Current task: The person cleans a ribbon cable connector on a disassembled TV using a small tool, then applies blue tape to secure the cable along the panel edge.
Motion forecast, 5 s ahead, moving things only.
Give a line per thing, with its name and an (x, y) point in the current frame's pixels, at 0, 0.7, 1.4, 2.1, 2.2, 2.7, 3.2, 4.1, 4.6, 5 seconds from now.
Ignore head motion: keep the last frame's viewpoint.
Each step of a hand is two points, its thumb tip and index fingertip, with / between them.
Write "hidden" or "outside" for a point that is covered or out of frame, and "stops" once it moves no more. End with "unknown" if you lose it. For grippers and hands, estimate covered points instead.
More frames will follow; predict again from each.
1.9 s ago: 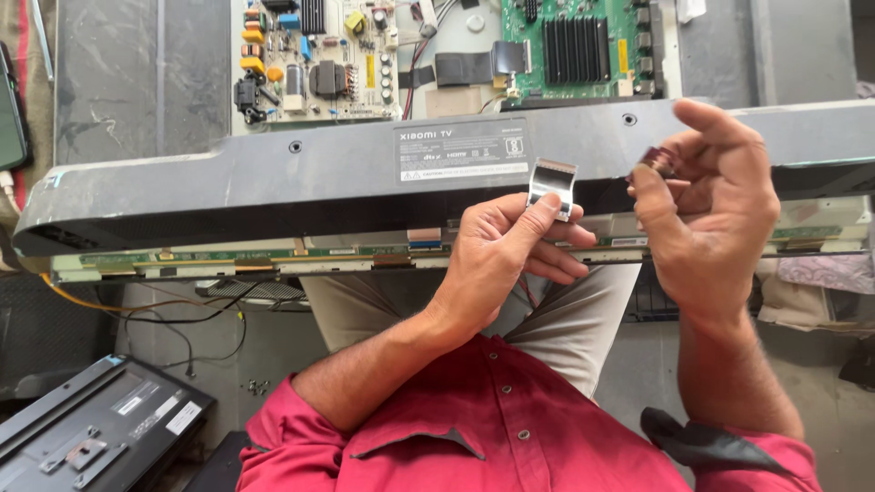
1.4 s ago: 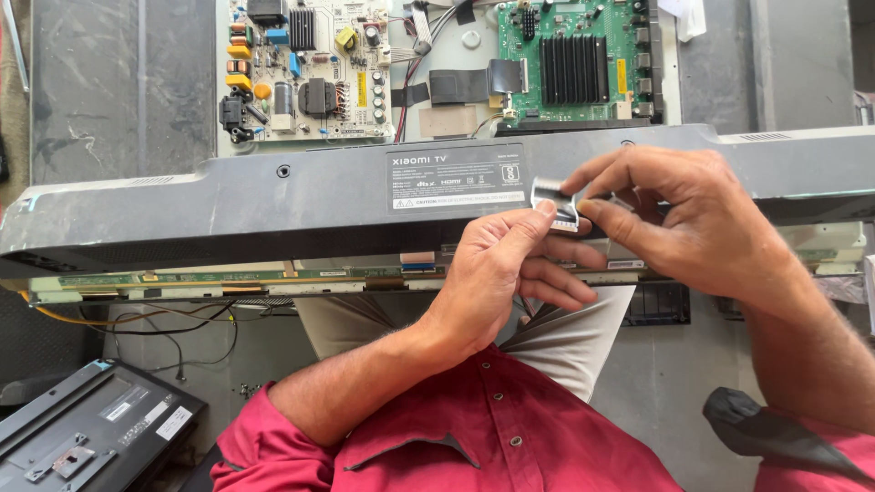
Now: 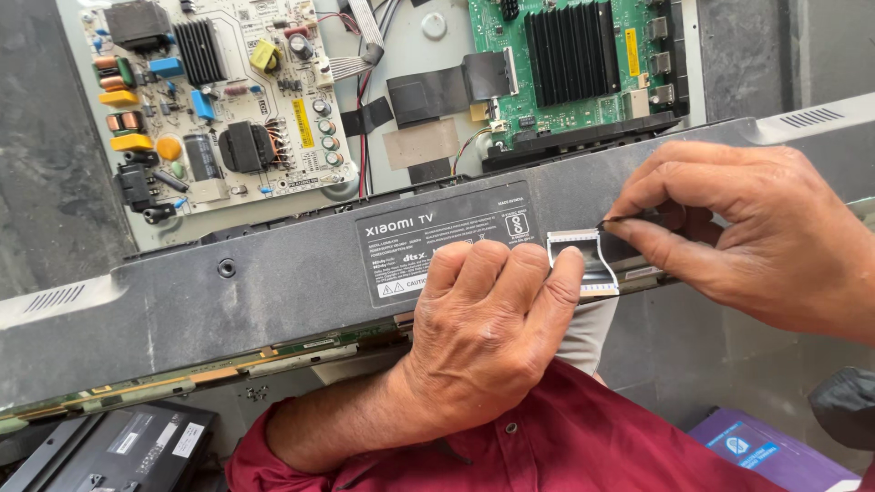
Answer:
left hand: (559, 303)/(573, 249) (563, 286)/(580, 233) stops
right hand: (630, 231)/(627, 217) (622, 229)/(626, 212) (616, 228)/(621, 214) (617, 237)/(626, 224) (615, 238)/(624, 222) (608, 237)/(619, 224) stops

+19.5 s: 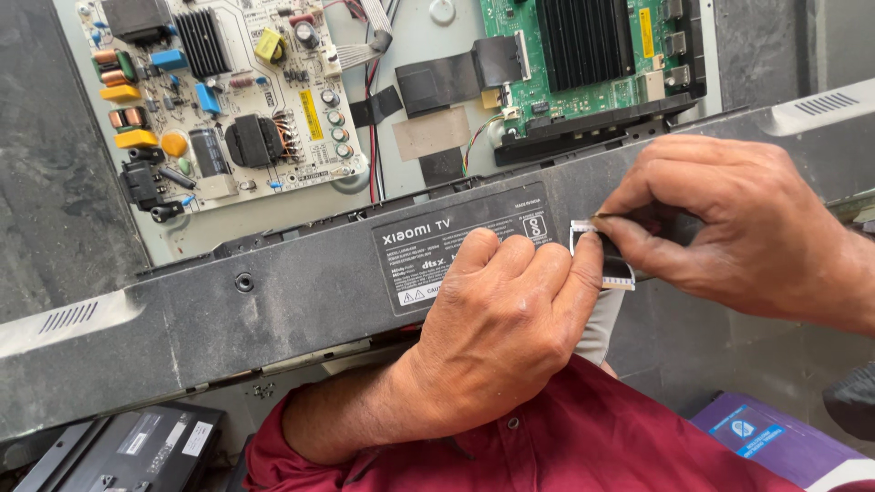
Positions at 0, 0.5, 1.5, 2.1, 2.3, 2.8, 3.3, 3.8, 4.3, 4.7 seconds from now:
short flat ribbon cable: (604, 254) (609, 272) (625, 304) (622, 296) (619, 294) stops
small blade tool with maroon wrapper: (599, 216) (600, 222) (614, 240) (607, 231) (603, 237) (607, 233) (604, 225) (602, 226) (601, 226) (598, 233)
left hand: (576, 290)/(588, 237) (572, 301)/(592, 252) (583, 336)/(600, 292) (588, 344)/(599, 283) (582, 340)/(598, 276) (578, 338)/(597, 270) (578, 351)/(599, 273) (581, 339)/(602, 273) (574, 329)/(602, 272) (567, 331)/(596, 274)
right hand: (612, 228)/(619, 212) (614, 233)/(621, 218) (622, 256)/(626, 236) (616, 242)/(625, 226) (615, 244)/(624, 226) (616, 243)/(622, 226) (615, 239)/(622, 220) (612, 242)/(622, 223) stops

